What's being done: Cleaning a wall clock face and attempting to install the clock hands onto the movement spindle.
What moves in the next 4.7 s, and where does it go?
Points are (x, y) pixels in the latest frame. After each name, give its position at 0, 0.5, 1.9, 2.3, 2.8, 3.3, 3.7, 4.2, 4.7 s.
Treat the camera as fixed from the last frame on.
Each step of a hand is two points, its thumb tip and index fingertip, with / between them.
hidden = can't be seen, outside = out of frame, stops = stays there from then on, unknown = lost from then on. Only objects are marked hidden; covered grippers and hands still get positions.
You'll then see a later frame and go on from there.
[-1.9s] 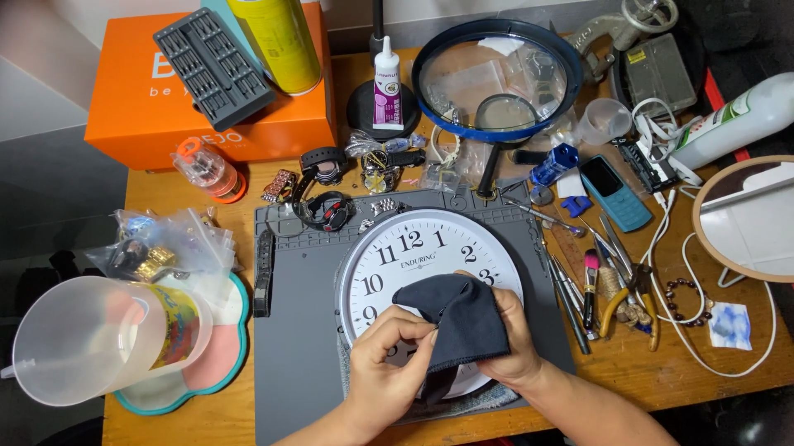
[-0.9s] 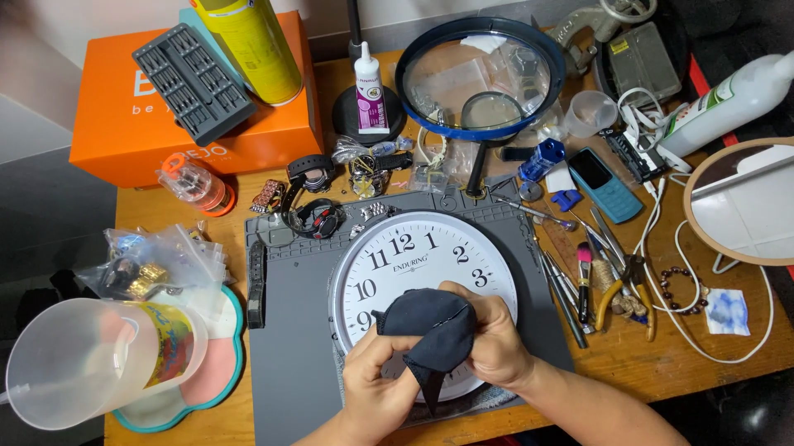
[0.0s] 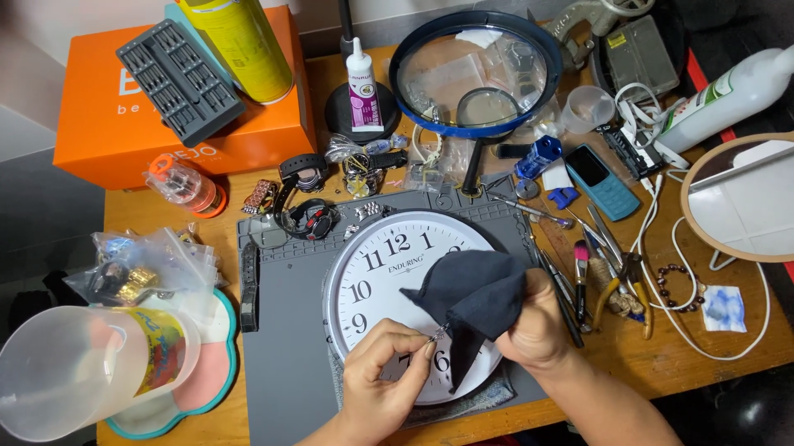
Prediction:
dark navy cleaning cloth: (475, 297) (666, 269) stops
short black ornate hour hand: (440, 332) (399, 272) (434, 318) (430, 317) (431, 316) (432, 316) (432, 316) (431, 317) (429, 321)
left hand: (430, 346)/(428, 350) (379, 301)/(384, 308) (397, 296)/(403, 291) (402, 322)/(409, 290) (394, 326)/(403, 289) (395, 325)/(405, 289) (396, 325)/(405, 289) (395, 324)/(407, 288) (407, 319)/(411, 294)
right hand: (490, 298)/(484, 275) (689, 258)/(703, 261) (438, 310)/(428, 300) (425, 303)/(421, 302) (424, 289)/(424, 296) (423, 289)/(424, 296) (424, 288)/(425, 296) (424, 290)/(425, 297) (509, 232)/(500, 229)

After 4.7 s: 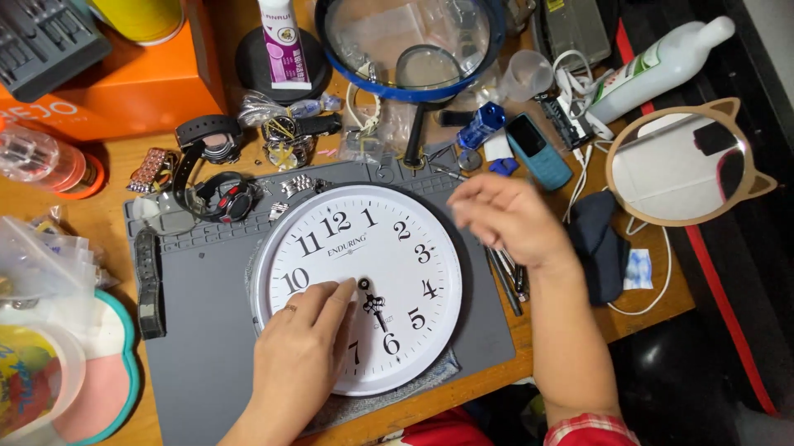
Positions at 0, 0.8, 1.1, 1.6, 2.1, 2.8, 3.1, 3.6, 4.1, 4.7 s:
dark navy cleaning cloth: (598, 245) (598, 245) (598, 245) (579, 235) (423, 248) (338, 272) (355, 288) (368, 291) (366, 294) (377, 288)
long black ornate minute hand: hidden hidden hidden (366, 289) (301, 262) (333, 263) (361, 281) (380, 287) (371, 284) (384, 291)
left hand: (346, 311)/(350, 283) (354, 314)/(354, 293) (373, 348)/(369, 304) (326, 314)/(339, 292) (309, 305)/(306, 290) (334, 305)/(332, 298) (342, 325)/(346, 320) (347, 336)/(345, 340) (346, 344)/(346, 346) (353, 341)/(352, 347)
right hand: (454, 209)/(445, 207) (459, 206)/(458, 209) (381, 337)/(377, 335) (594, 248)/(601, 250) (470, 259)/(448, 260) (340, 311)/(323, 300) (343, 315)/(331, 298) (368, 314)/(360, 296) (359, 324)/(351, 296) (362, 320)/(358, 303)

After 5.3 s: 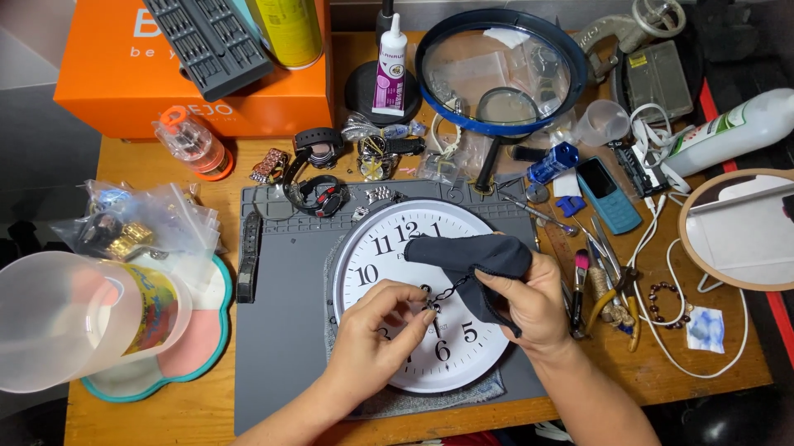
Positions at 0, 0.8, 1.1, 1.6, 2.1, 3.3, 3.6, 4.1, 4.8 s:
dark navy cleaning cloth: (481, 264) (423, 284) (436, 291) (443, 283) (449, 279) (463, 270) (441, 305) (433, 289) (505, 260)
long black ornate minute hand: (450, 290) (429, 268) (450, 276) (457, 274) (429, 271) (438, 302) (401, 287) (419, 300) (436, 337)
left hand: (427, 315)/(427, 306) (408, 298)/(415, 295) (418, 315)/(421, 319) (422, 319)/(421, 325) (412, 307)/(414, 314) (389, 320)/(394, 323) (389, 291)/(392, 286) (418, 325)/(420, 330) (434, 342)/(427, 352)
right hand: (478, 274)/(476, 249) (417, 309)/(417, 277) (429, 302)/(424, 292) (437, 298)/(433, 280) (449, 282)/(442, 271) (477, 289)/(468, 273) (432, 315)/(430, 313) (427, 310)/(430, 295) (520, 282)/(524, 271)

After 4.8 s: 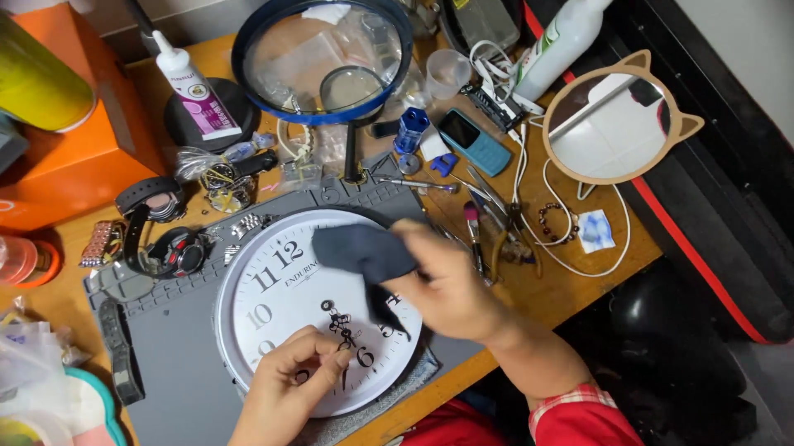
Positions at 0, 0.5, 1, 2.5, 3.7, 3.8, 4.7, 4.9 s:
dark navy cleaning cloth: (366, 256) (566, 217) (559, 213) stops
long black ornate minute hand: (345, 351) (311, 341) (321, 322) hidden (341, 299) stops
left hand: (344, 356)/(341, 369) (295, 332)/(304, 333) (306, 339)/(310, 329) (299, 321)/(295, 323) (283, 329)/(302, 304) (286, 331)/(303, 302) (303, 339)/(312, 304) (303, 338)/(311, 303)
right hand: (384, 275)/(385, 261) (564, 223)/(573, 192) (324, 277)/(305, 289) (339, 267)/(328, 273) (344, 294)/(332, 293) (342, 294)/(331, 293) (336, 291)/(325, 291) (334, 290)/(324, 291)

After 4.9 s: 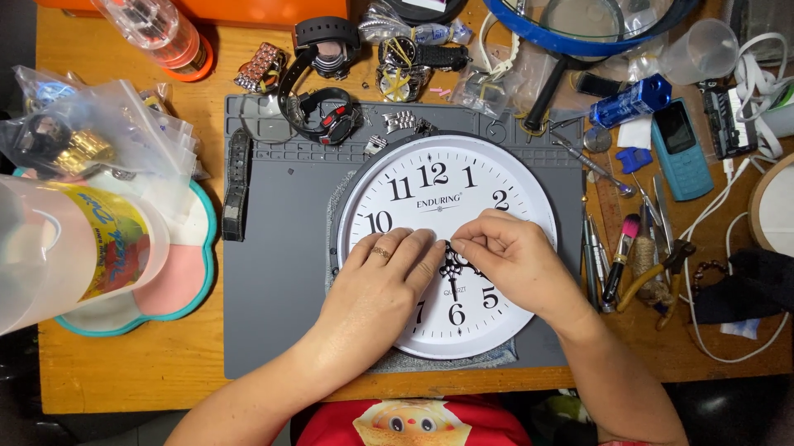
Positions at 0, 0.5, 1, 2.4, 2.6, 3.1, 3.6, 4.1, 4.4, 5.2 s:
long black ornate minute hand: (465, 261) (462, 259) (459, 256) (451, 281) (450, 281) (444, 284) (461, 280) (453, 283) (451, 286) (475, 274)
round white wall clock: (448, 248) (448, 248) (448, 248) (448, 248) (448, 248) (448, 248) (448, 248) (448, 248) (448, 248) (447, 227)
left hand: (416, 277)/(440, 247) (416, 275)/(439, 240) (419, 277)/(441, 238) (422, 264)/(425, 240) (422, 267)/(422, 238) (410, 261)/(444, 239) (421, 279)/(457, 246) (422, 281)/(458, 246) (423, 281)/(458, 249) (432, 276)/(460, 250)
right hand: (462, 244)/(451, 239) (453, 243)/(448, 245) (455, 243)/(450, 247) (490, 289)/(476, 280) (483, 294)/(469, 287) (476, 268)/(461, 260) (465, 271)/(467, 285) (451, 287)/(460, 297) (459, 324)/(482, 323) (482, 286)/(491, 290)

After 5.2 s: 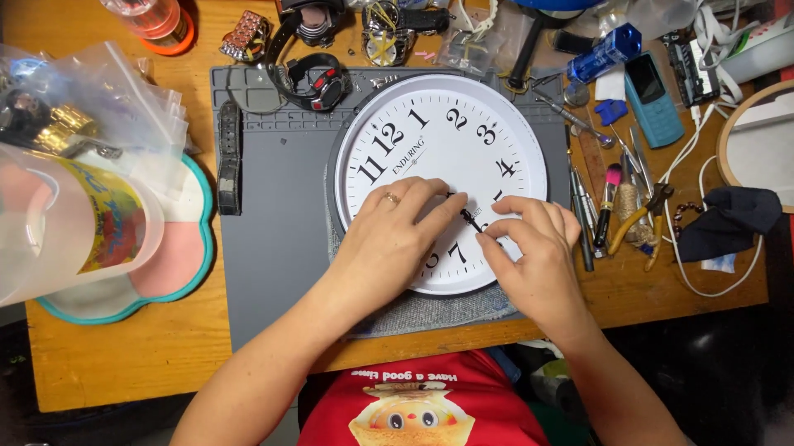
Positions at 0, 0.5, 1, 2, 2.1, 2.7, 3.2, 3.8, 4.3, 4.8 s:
long black ornate minute hand: (474, 223) (475, 223) (474, 221) (470, 215) (470, 215) (470, 213) (468, 217) (463, 217) (454, 220) (457, 219)
left hand: (434, 227)/(459, 200) (451, 215)/(462, 195) (446, 205)/(456, 194) (447, 205)/(449, 201) (447, 204)/(449, 202) (447, 203)/(448, 201) (441, 204)/(450, 197) (431, 192)/(444, 194) stops
right hand: (480, 236)/(490, 239) (483, 238)/(491, 240) (485, 235)/(492, 237) (467, 208)/(471, 218) (467, 211)/(471, 219) (482, 225)/(487, 234) (508, 239)/(500, 227) (500, 254)/(495, 243) (460, 277)/(462, 243) (449, 291)/(459, 238)

